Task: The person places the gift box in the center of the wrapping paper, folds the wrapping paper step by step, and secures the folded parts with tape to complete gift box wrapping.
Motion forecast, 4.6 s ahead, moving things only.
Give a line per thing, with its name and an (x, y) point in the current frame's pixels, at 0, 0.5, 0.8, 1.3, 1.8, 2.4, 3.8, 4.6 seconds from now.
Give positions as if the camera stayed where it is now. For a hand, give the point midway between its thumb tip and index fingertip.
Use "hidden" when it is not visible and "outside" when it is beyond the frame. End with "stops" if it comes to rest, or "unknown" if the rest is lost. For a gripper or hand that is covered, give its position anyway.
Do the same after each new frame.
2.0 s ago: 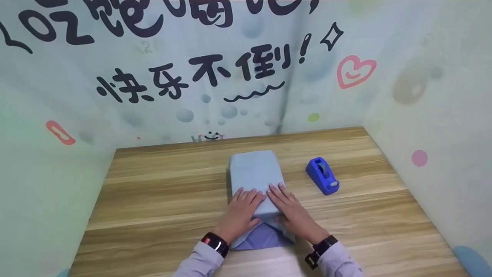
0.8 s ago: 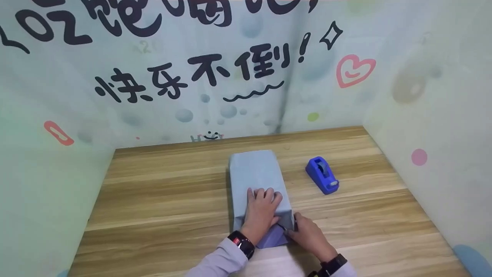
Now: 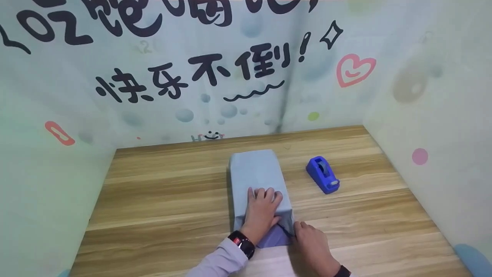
left hand: (278, 201) (278, 201) (278, 201) (278, 201) (278, 201) (278, 201) (257, 200) (237, 221)
right hand: (296, 229) (296, 228) (295, 227) (292, 228) (293, 212) (295, 230) (280, 196) (275, 197)

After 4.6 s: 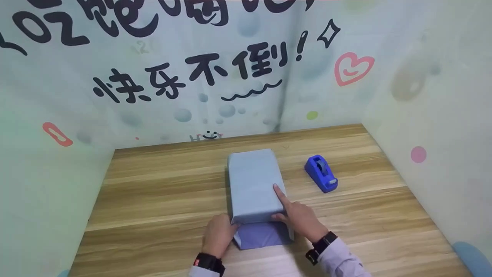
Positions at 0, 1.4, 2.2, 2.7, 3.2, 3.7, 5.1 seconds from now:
left hand: (235, 220) (240, 227) (257, 201) (275, 198) stops
right hand: (273, 196) (274, 196) (278, 195) (279, 197) (287, 224) (277, 221) (285, 221)

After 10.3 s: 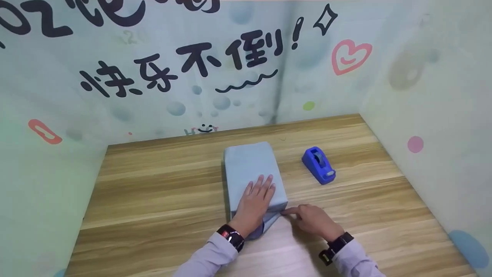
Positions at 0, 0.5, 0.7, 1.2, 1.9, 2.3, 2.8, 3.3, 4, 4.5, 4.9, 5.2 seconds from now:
left hand: (267, 192) (268, 193) (267, 194) (267, 194) (266, 189) (267, 192) (231, 197) (235, 215) (232, 220) (237, 225) (237, 223) (240, 220)
right hand: (287, 209) (284, 209) (285, 210) (276, 226) (275, 187) (265, 190) stops

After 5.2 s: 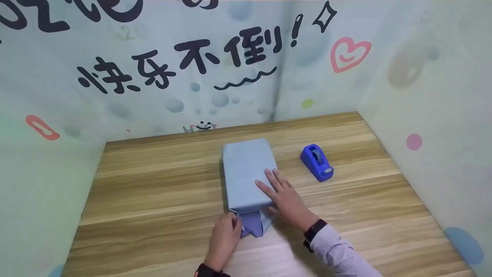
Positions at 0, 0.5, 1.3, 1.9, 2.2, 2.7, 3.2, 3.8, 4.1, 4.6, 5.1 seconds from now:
left hand: (238, 217) (246, 212) (254, 222) (231, 207) (242, 209) (245, 215) (247, 215) (244, 209) (244, 208) (237, 196) (242, 202)
right hand: (261, 189) (261, 189) (252, 204) (256, 204) (257, 203) (259, 204) (259, 204) (256, 203) (259, 207) (257, 200) (259, 208)

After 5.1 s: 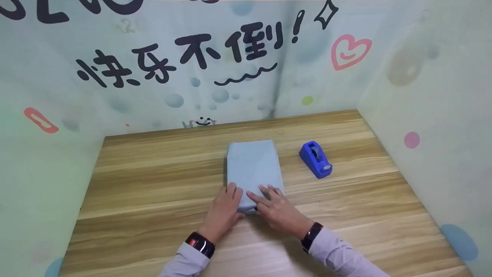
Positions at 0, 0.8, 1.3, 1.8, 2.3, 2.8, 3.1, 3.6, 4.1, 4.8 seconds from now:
left hand: (241, 197) (248, 202) (252, 197) stops
right hand: (258, 203) (260, 204) (277, 194) (278, 195) (272, 200) (265, 197) (283, 182) (323, 159) (322, 160) (331, 152)

